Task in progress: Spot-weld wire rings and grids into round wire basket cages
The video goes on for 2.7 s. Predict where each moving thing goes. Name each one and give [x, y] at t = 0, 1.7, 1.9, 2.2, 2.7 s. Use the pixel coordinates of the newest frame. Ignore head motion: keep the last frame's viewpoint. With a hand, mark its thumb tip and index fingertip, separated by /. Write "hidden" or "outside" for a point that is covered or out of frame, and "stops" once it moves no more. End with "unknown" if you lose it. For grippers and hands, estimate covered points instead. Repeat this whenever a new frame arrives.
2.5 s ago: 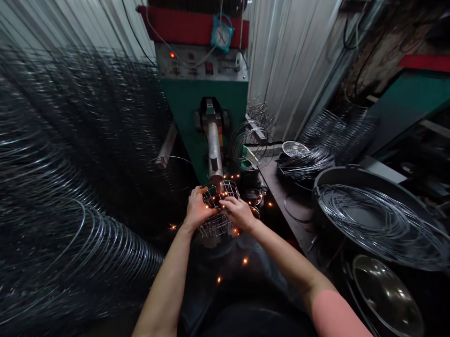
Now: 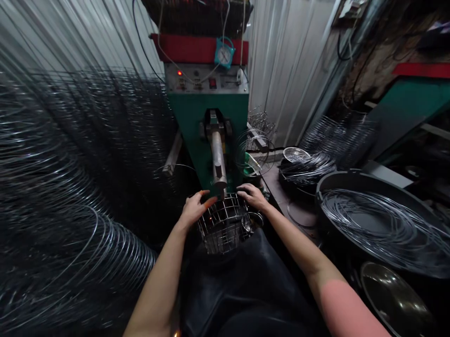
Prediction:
round wire basket cage: [224, 219] [123, 271] outside hidden hidden
rectangular metal welding jig: [222, 229] [244, 240] [248, 244] [239, 246] [234, 250]
left hand: [215, 200]/[210, 193] [4, 239]/[31, 220] unknown
right hand: [237, 192]/[235, 191] [255, 223]/[253, 218] [256, 227]/[253, 221] [249, 234]/[247, 227] [237, 237]/[236, 231]

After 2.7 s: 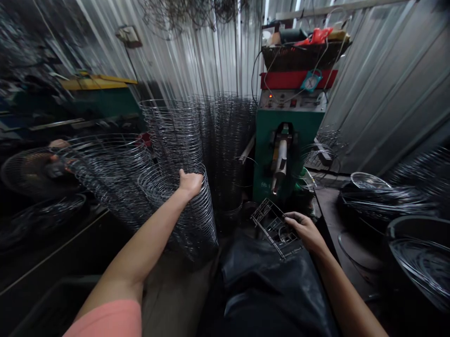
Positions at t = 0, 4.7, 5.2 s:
rectangular metal welding jig: [277, 227] [268, 265] [266, 263]
left hand: [197, 181]/[198, 184] [241, 246]/[238, 243] unknown
right hand: [283, 217]/[281, 217] [307, 263]/[302, 256] [306, 262]/[303, 254]

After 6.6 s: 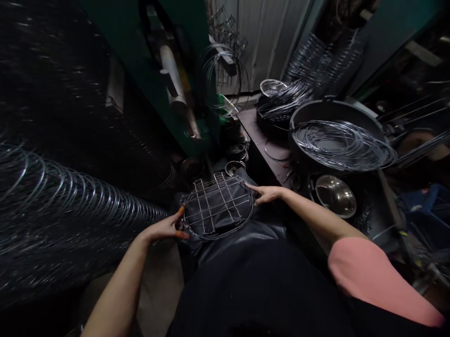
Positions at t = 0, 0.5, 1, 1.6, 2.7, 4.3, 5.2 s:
wire ring with crossbars: hidden hidden [129, 194] [209, 198] [217, 201] hidden hidden
left hand: [189, 232]/[187, 204] [198, 231]/[183, 205] [71, 206]/[72, 179] [174, 188]/[168, 180] [186, 205]/[180, 196] unknown
right hand: [254, 205]/[244, 184] [250, 212]/[245, 183] [253, 175]/[248, 164] [242, 175]/[237, 165] [247, 183]/[242, 176] [258, 91]/[257, 88] [252, 45]/[248, 49]

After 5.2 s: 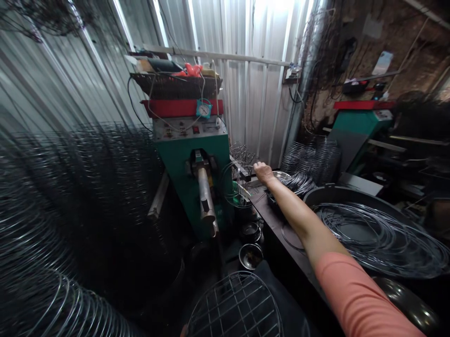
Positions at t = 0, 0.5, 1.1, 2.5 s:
plain wire ring: [243, 183] [246, 195] [234, 329] outside
right hand: [258, 166]/[255, 167] [263, 205]/[258, 204] [268, 262]/[263, 262] [269, 304]/[260, 286]

